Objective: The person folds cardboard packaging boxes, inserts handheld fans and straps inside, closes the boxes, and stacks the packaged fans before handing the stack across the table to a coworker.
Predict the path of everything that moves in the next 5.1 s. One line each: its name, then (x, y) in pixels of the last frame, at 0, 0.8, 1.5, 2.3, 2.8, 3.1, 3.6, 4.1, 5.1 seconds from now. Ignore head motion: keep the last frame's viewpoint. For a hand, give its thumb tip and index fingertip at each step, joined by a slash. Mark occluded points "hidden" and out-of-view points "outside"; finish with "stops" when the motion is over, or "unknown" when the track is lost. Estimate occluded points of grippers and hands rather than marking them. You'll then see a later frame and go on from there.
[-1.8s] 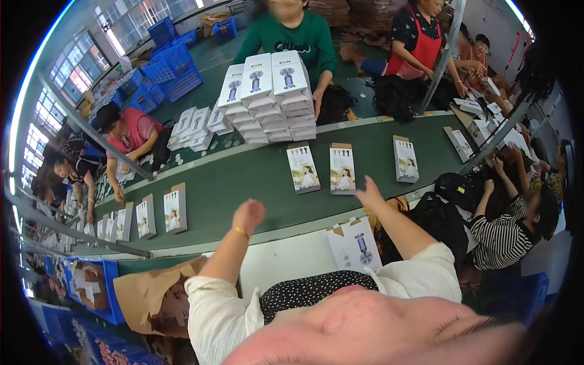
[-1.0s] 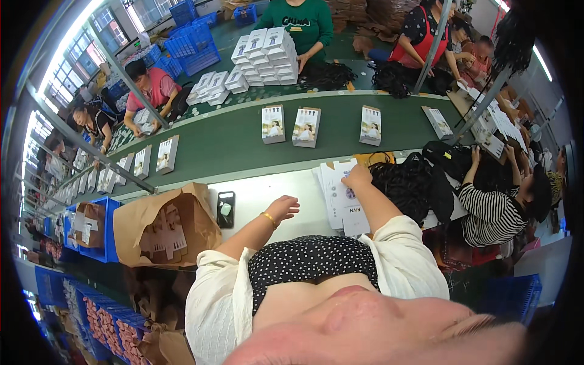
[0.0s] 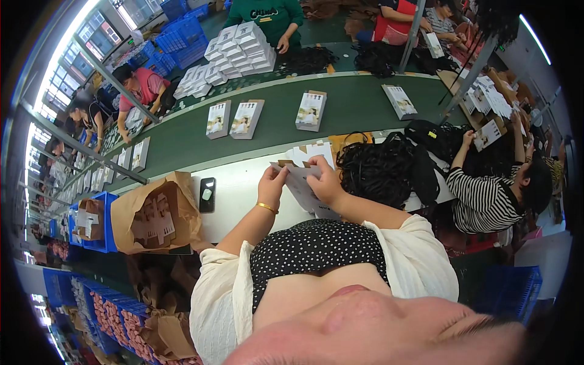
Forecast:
white fan packaging box: (306, 187) (318, 187) (324, 172) (300, 167) (293, 170) (298, 173) (296, 177) (279, 182) (220, 112)
white fan packaging box: (312, 153) (312, 153) (312, 153) (312, 153) (312, 153) (312, 153) (312, 153) (312, 153) (303, 182)
black lanyard strap: hidden hidden hidden hidden (396, 133) (390, 116) (341, 85) (275, 132) (229, 90)
left hand: (285, 169)/(285, 166) (305, 190)/(300, 175) (296, 186)/(286, 175) (259, 198)/(264, 201) (256, 198)/(264, 201) (264, 197)/(274, 202) (276, 200)/(285, 205) (272, 206)/(284, 211) (270, 172)/(263, 164)
right hand: (311, 176)/(310, 163) (321, 168)/(309, 159) (328, 163)/(323, 157) (397, 149)/(400, 146) (397, 135)/(396, 136) (404, 98)/(399, 98) (373, 7)/(369, 11) (274, 94)/(267, 101) (308, 164)/(309, 152)

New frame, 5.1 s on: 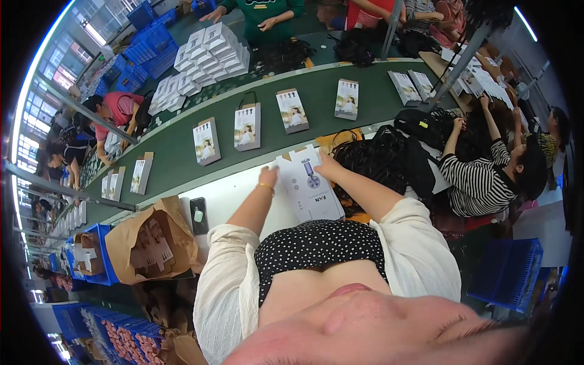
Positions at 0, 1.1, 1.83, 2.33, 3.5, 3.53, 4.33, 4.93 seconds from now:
white fan packaging box: (308, 184) (318, 195) (338, 198) (334, 185) (308, 177) (309, 177) (305, 183) (304, 184)
left hand: (276, 174)/(268, 165) (292, 176)/(287, 163) (321, 200)/(316, 187) (311, 187)/(301, 175) (281, 189)/(290, 194) (281, 190)/(290, 195) (277, 198)/(287, 203) (280, 199)/(291, 207)
right hand: (313, 168)/(314, 156) (325, 168)/(322, 158) (335, 193)/(325, 181) (353, 159)/(348, 153) (401, 153)/(402, 155) (402, 155)/(403, 157) (368, 186)/(370, 181) (415, 122)/(411, 133)

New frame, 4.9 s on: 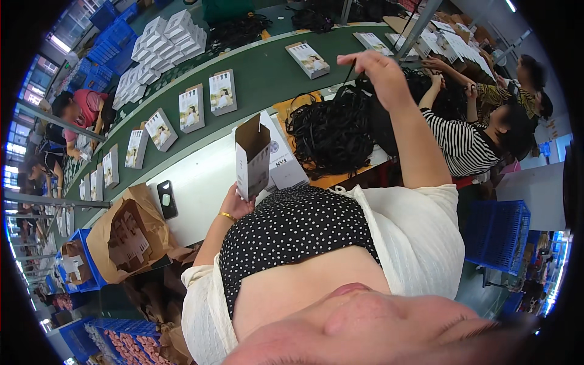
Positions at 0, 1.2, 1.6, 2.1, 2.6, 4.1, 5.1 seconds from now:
white fan packaging box: (253, 159) (240, 163) (227, 173) (209, 179) (209, 179) (209, 179) (206, 185)
black lanyard strap: (349, 78) (299, 17) (308, 21) (223, 70) (271, 84) (337, 102) (356, 71)
left hand: (235, 181)/(249, 186) (231, 183)/(247, 188) (204, 192)/(204, 197) (305, 142)/(303, 124) (298, 135)/(304, 134) (270, 154)/(272, 153) (224, 199)/(211, 176)
right hand: (362, 59)/(360, 73) outside outside outside outside (386, 44)/(381, 43) (384, 34)/(375, 33)

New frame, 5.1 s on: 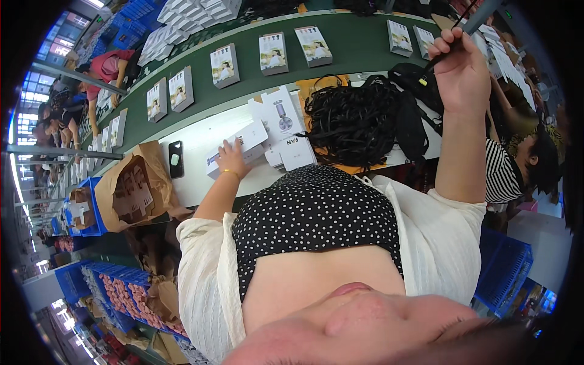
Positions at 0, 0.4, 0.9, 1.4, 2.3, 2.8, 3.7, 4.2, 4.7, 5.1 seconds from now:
white fan packaging box: (237, 150) (245, 141) (252, 156) (248, 159) (272, 153) (251, 129) (127, 127) stops
white fan packaging box: (285, 128) (285, 128) (285, 128) (285, 128) (285, 128) (285, 128) (290, 129) (292, 141) (290, 148) (288, 151)
black lanyard strap: (429, 66) (375, 46) (298, 53) (299, 53) (303, 137) hidden hidden hidden hidden hidden
left hand: (249, 167)/(240, 141) (243, 157)/(235, 141) (265, 190)/(250, 161) (241, 176)/(236, 162) (266, 170)/(266, 150) (250, 151)/(256, 141) (284, 135)/(274, 131) (270, 114)/(270, 124) (285, 125)/(276, 106) (292, 137)/(283, 122)
right hand: (465, 39)/(455, 34) outside outside outside (294, 117)/(289, 118) (332, 133)/(328, 133) (301, 119)/(307, 106) (300, 118)/(301, 108) (308, 114)/(307, 101) (306, 107)/(297, 103)

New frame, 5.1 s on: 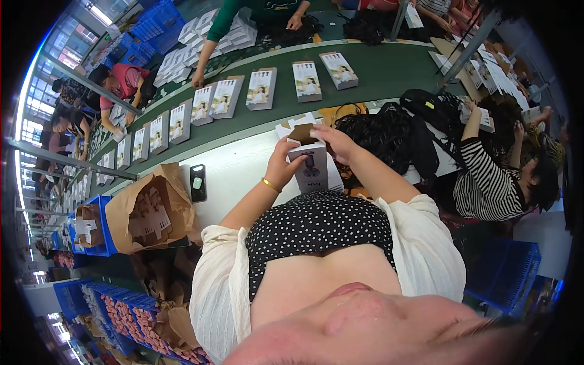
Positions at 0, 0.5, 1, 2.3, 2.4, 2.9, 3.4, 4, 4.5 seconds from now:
white fan packaging box: (309, 164) (308, 159) (284, 160) (275, 175) (275, 176) (280, 175) (283, 177) (284, 171) (272, 161)
left hand: (304, 159)/(296, 145) (299, 164)/(290, 152) (249, 153)/(242, 152) (244, 180)/(242, 184) (244, 181)/(242, 185) (248, 177)/(246, 182) (252, 179)/(250, 183) (252, 174)/(256, 174) (251, 180)/(265, 181)
right hand: (317, 131)/(307, 127) (304, 150)/(296, 136) (343, 140)/(350, 129) (367, 139)/(371, 131) (370, 136)/(373, 132) (384, 132)/(383, 126) (389, 123)/(390, 124) (407, 75)/(402, 70) outside

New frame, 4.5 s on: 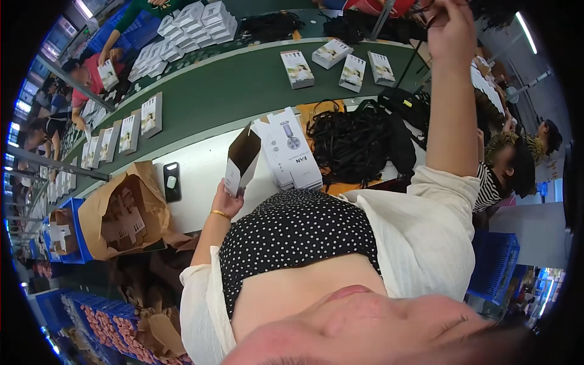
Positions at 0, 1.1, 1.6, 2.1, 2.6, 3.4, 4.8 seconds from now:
white fan packaging box: (243, 160) (239, 171) (252, 163) (270, 153) (270, 154) (261, 156) (287, 77)
black lanyard strap: hidden hidden (371, 94) (348, 95) (277, 92) hidden hidden
left hand: (221, 179)/(235, 180) (218, 192)/(231, 193) (230, 182)/(245, 186) (249, 172)/(262, 177) (255, 173)/(269, 182) (252, 175)/(268, 184) (280, 165)/(268, 157)
right hand: (453, 1)/outside (338, 142)/(343, 142) (381, 78)/(392, 93) (349, 57)/(366, 66) (281, 49)/(292, 54) (280, 161)/(276, 127) (290, 132)/(299, 120)

